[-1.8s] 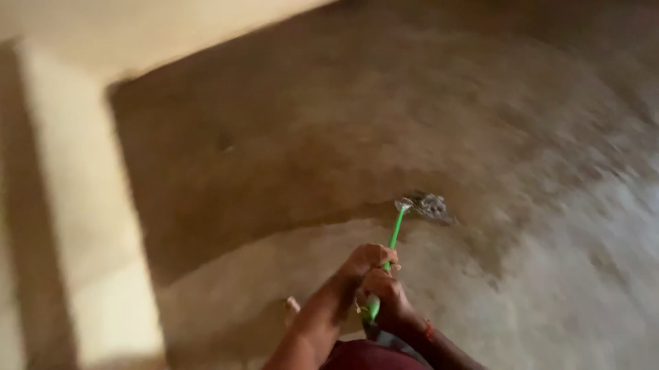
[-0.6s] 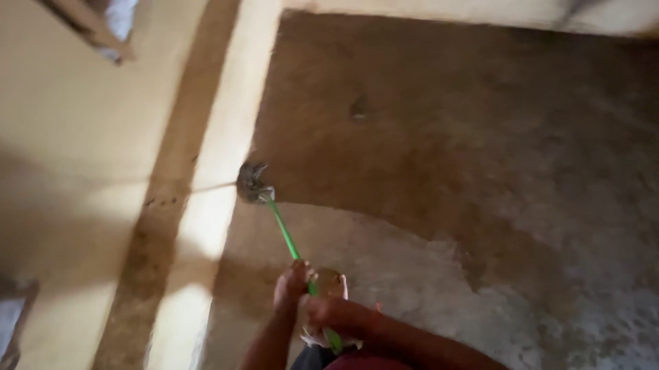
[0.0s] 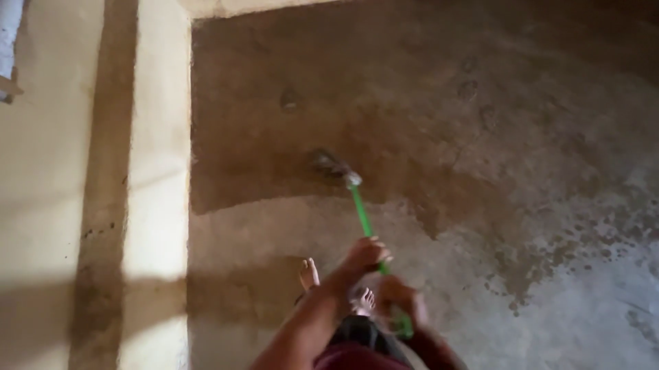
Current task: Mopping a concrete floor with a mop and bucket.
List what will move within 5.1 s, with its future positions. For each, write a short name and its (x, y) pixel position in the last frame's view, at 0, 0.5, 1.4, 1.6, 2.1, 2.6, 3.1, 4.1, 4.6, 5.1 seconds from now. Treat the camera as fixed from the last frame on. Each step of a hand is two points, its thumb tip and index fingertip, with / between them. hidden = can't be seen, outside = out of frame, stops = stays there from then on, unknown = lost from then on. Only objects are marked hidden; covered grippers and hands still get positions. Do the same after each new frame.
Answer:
green-handled string mop: (366, 223) (339, 227) (146, 290) (183, 274) (332, 255) (389, 266) (238, 254) (187, 282) (364, 276) (389, 295)
left hand: (386, 261)/(382, 259) (360, 254)/(355, 252) (195, 298)/(192, 300) (233, 281)/(231, 282) (362, 285)/(358, 282) (398, 295)/(392, 291) (262, 273)/(264, 266) (238, 290)/(235, 291) (390, 305)/(386, 301) (400, 324)/(395, 316)
right hand: outside (335, 297)/(337, 296) (157, 361)/(163, 352) (192, 335)/(197, 332) (350, 328)/(351, 322) (361, 337)/(363, 336) (190, 323)/(200, 324) (195, 347)/(207, 354) (387, 365)/(388, 362) outside

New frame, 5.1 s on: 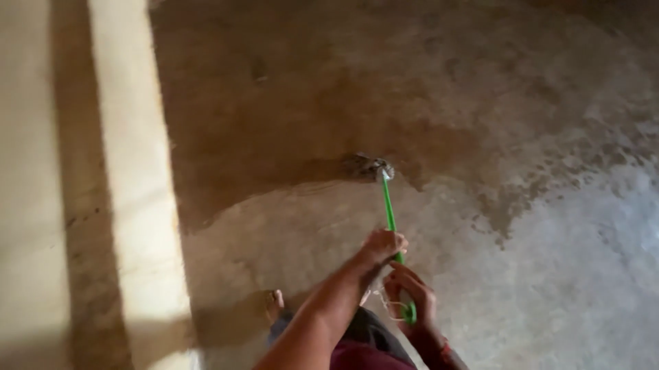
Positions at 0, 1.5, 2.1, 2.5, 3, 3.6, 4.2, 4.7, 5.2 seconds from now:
green-handled string mop: (391, 220) (264, 245) (377, 236) (274, 249) (94, 349) outside (293, 278) (403, 277) (265, 293)
left hand: (403, 253)/(398, 248) (309, 263)/(307, 262) (399, 269)/(393, 266) (304, 266)/(305, 263) (150, 350)/(146, 352) (208, 358)/(207, 348) (342, 290)/(339, 287) (420, 306)/(418, 305) (290, 313)/(287, 310)
right hand: (389, 285)/(389, 281) (284, 307)/(287, 304) (389, 306)/(392, 314) (257, 320)/(266, 319) outside (186, 360)/outside (349, 321)/(344, 321) (422, 363)/(421, 365) outside/(264, 367)

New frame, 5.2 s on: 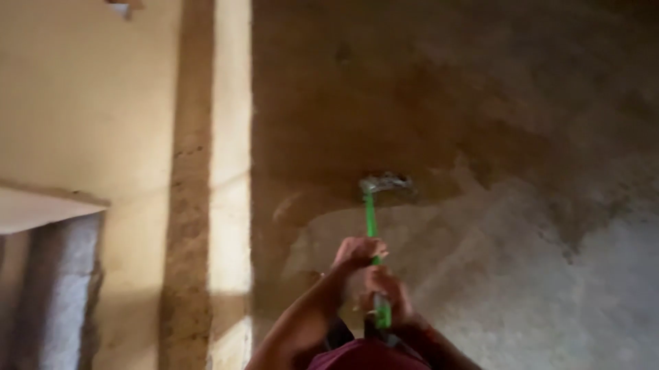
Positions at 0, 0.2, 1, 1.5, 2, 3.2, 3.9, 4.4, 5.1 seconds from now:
green-handled string mop: (372, 227) (300, 238) (356, 232) (542, 217) (579, 233) outside (465, 291) (573, 311) (323, 333)
left hand: (384, 255)/(379, 253) (318, 266)/(313, 265) (383, 244)/(377, 246) (551, 256)/(542, 254) (552, 269)/(550, 266) outside (474, 297)/(476, 297) (553, 340)/(560, 338) (341, 345)/(340, 340)
right hand: (368, 296)/(378, 282) (310, 310)/(317, 301) (395, 273)/(403, 277) (623, 277)/(619, 280) (615, 292)/(629, 299) outside (553, 356)/outside outside outside

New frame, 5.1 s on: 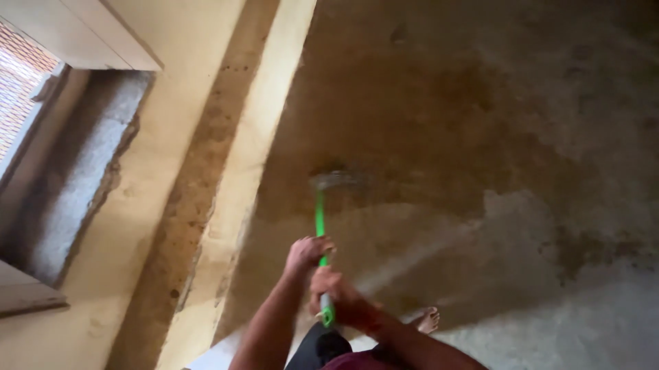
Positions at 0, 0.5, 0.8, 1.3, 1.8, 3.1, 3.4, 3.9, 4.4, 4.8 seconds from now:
green-handled string mop: (320, 226) (291, 266) (381, 251) (539, 297) (470, 297) (317, 304) (416, 317) outside (366, 345) (249, 357)
left hand: (331, 252)/(331, 248) (308, 290)/(309, 286) (387, 276)/(388, 273) (532, 328)/(526, 324) (461, 321)/(458, 317) (333, 315)/(335, 316) (424, 342)/(421, 336) outside (362, 360)/(360, 355) outside
right hand: (317, 296)/(321, 290) (317, 356)/(327, 345) (403, 337)/(413, 337) outside outside outside outside outside outside outside

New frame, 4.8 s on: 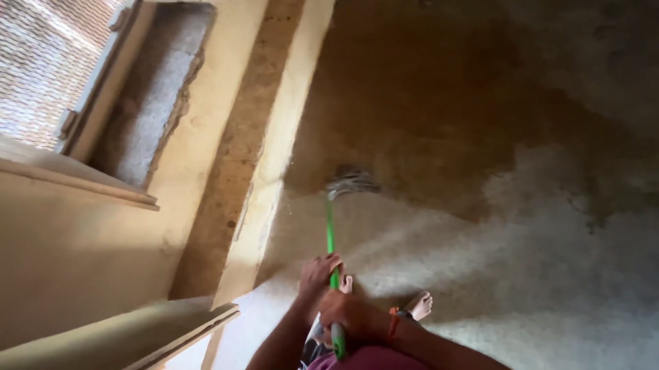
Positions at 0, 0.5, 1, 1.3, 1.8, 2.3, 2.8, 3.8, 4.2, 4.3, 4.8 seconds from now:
green-handled string mop: (331, 243) (348, 235) (503, 238) (565, 269) (463, 235) (310, 237) (330, 262) (514, 323) (383, 290) (343, 292) (297, 348)
left hand: (343, 269)/(339, 268) (361, 253)/(361, 254) (500, 272)/(492, 270) (552, 305)/(543, 301) (457, 265)/(456, 259) (324, 259)/(324, 255) (352, 279)/(351, 280) (502, 350)/(495, 343) (384, 312)/(383, 306) (355, 311)/(352, 307) (337, 349)/(332, 348)
right hand: (327, 333)/(332, 327) (373, 314)/(377, 309) (530, 312)/(543, 320) (579, 329)/(597, 342) (443, 302)/(453, 297) (312, 301)/(317, 296) (364, 328)/(370, 330) outside outside outside outside

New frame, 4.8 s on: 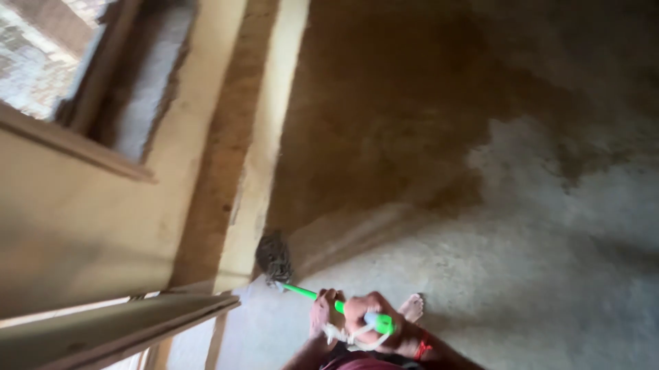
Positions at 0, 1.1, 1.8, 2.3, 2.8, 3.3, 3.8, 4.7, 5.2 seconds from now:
green-handled string mop: (308, 294) (489, 246) (360, 228) (458, 233) (542, 251) (459, 219) (498, 211) (608, 195) (533, 187)
left hand: (346, 300)/(341, 300) (496, 258)/(499, 265) (366, 255)/(361, 253) (447, 254)/(445, 256) (523, 283)/(522, 282) (450, 250)/(448, 247) (483, 239)/(479, 239) (592, 228)/(585, 227) (534, 217)/(527, 217)
right hand: (352, 327)/(364, 325) (449, 325)/(460, 327) (372, 326)/(378, 315) (476, 319)/(480, 307) (541, 319)/(553, 321) (478, 301)/(487, 292) (561, 289)/(557, 292) (638, 233)/(644, 240) (593, 259)/(596, 260)

